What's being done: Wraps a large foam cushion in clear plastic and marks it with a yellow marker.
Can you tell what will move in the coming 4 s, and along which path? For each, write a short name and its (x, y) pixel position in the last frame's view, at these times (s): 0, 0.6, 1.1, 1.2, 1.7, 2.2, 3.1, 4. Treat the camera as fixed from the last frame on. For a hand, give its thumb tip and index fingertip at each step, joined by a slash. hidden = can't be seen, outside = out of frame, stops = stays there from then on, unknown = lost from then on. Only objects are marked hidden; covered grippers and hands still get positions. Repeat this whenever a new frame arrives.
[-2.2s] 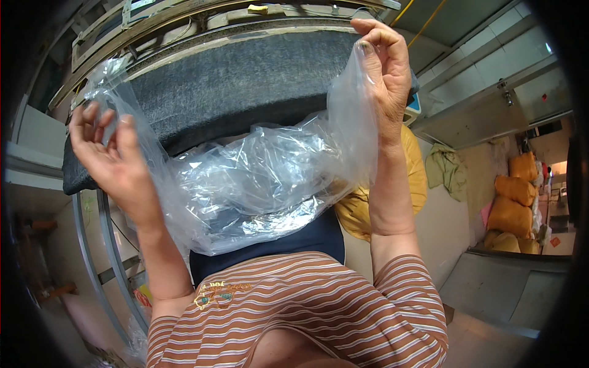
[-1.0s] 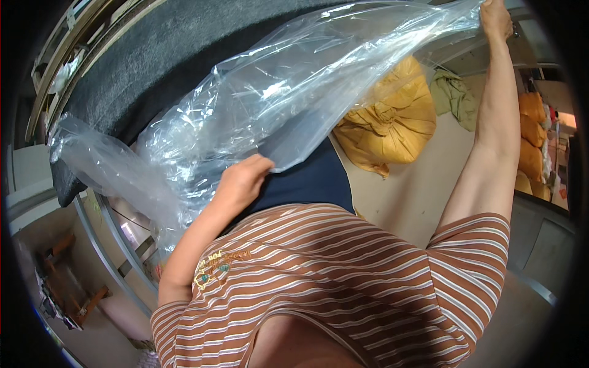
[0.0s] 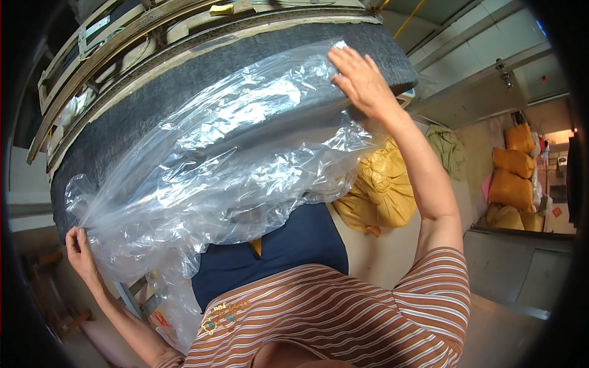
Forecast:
large clear plastic bag: (235, 161) (235, 168) (240, 172) (235, 160) (230, 144) (220, 137) (201, 145) (218, 142)
left hand: (79, 232)/(79, 229) (77, 249)/(76, 245) (86, 259)/(87, 258) (75, 254)/(78, 252) (61, 224)/(63, 222) (57, 198)/(60, 199) (60, 162)/(61, 159) unknown
right hand: (336, 79)/(334, 54) (338, 72)/(337, 58) (329, 40)/(331, 40) (339, 10)/(340, 11) outside outside (324, 12)/(325, 11) (331, 40)/(336, 25)

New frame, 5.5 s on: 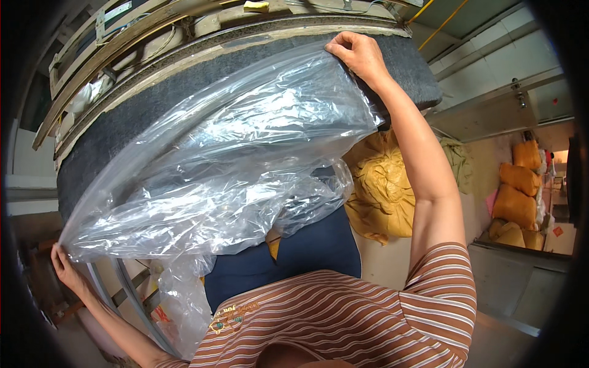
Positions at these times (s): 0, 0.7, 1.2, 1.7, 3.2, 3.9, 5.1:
large clear plastic bag: (230, 166) (215, 128) (226, 123) (225, 138) (217, 164) (226, 179) (229, 216)
left hand: (58, 250)/(57, 243) (34, 220)/(34, 211) (37, 181)/(41, 174) (68, 133)/(69, 132) (71, 205)/(70, 198) (88, 245)/(98, 232) (143, 254)/(153, 253)
right hand: (330, 49)/(335, 47) outside outside (342, 18)/(344, 18) (366, 74)/(370, 71) (405, 112)/(409, 104) (249, 253)/(252, 252)

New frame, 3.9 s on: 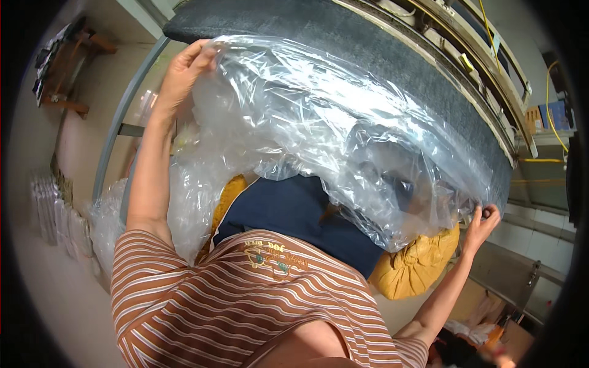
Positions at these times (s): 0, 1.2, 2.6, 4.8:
large clear plastic bag: (336, 133) (317, 159) (155, 162) (221, 140)
small yellow block: (467, 63) hidden hidden (456, 108)
left hand: (204, 51)/(220, 55) (271, 111)/(276, 120) (110, 218)/(102, 212) outside
right hand: (481, 207)/(487, 204) (351, 197)/(350, 199) (493, 146)/(492, 137) (456, 115)/(462, 124)

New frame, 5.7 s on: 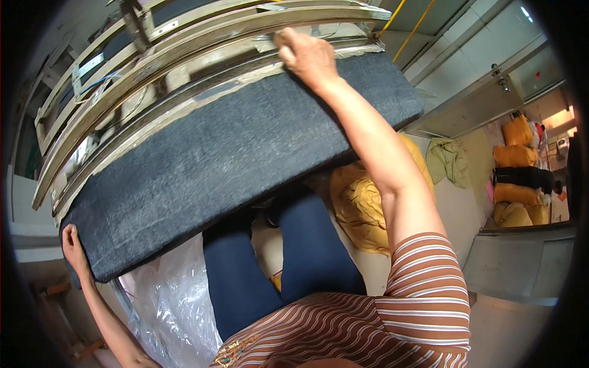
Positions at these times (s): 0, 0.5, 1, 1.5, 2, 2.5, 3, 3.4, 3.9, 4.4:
small yellow block: (279, 40) (242, 53) (202, 71) (84, 157) (147, 101) (262, 48) (363, 33) (302, 39) (119, 124) (106, 148)
right hand: (282, 47)/(283, 39) (357, 33)/(361, 28) (187, 87)/(187, 76) (70, 188)/(68, 182) (69, 185)/(67, 178) (270, 53)/(274, 46) (361, 35)/(366, 29) (294, 47)/(296, 38) (98, 152)/(94, 143) (87, 174)/(78, 167)

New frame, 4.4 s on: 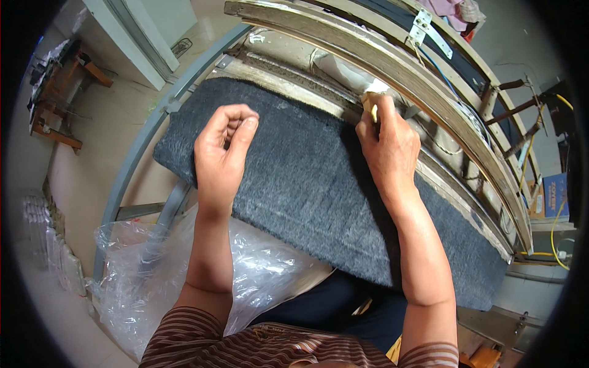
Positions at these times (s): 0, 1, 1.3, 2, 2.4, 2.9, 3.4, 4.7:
small yellow block: (372, 108) (361, 169) (347, 184) stops
thin metal blade: (478, 223) (478, 223) (477, 219) (469, 208) (471, 208) (470, 208) (472, 207) (469, 229)
left hand: (253, 121)/(253, 119) (239, 100)/(240, 96) (241, 90)/(240, 84) (244, 91)/(243, 87) (246, 91)/(246, 88) (243, 92)/(244, 86) (242, 90)/(242, 84) (476, 222)/(475, 207)
right hand: (368, 120)/(376, 104) (367, 176)/(373, 161) (481, 228)/(484, 226) (476, 221)/(482, 217) (478, 220)/(480, 216) (480, 220)/(481, 217) (484, 219)/(483, 215) (477, 243)/(479, 242)

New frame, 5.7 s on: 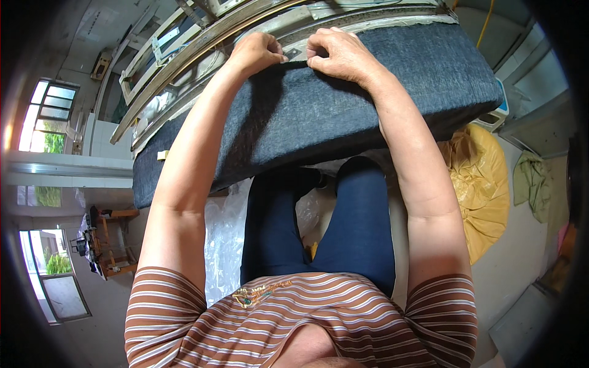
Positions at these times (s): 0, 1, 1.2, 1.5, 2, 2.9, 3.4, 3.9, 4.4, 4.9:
thin metal blade: (294, 63) (342, 69) (348, 59) (444, 11) (437, 14) (399, 13) (411, 8) (427, 9) (443, 14) (378, 15)
left hand: (283, 60)/(276, 56) (161, 151)/(156, 143) (146, 176)/(143, 172) stops
right hand: (316, 60)/(316, 56) (359, 74)/(368, 67) (360, 58)/(369, 57) (448, 19)/(449, 25) (440, 16)/(438, 20) (411, 21)/(409, 27) (411, 21)/(405, 29) (433, 18)/(423, 27) (445, 13)/(447, 18) (381, 17)/(383, 21)

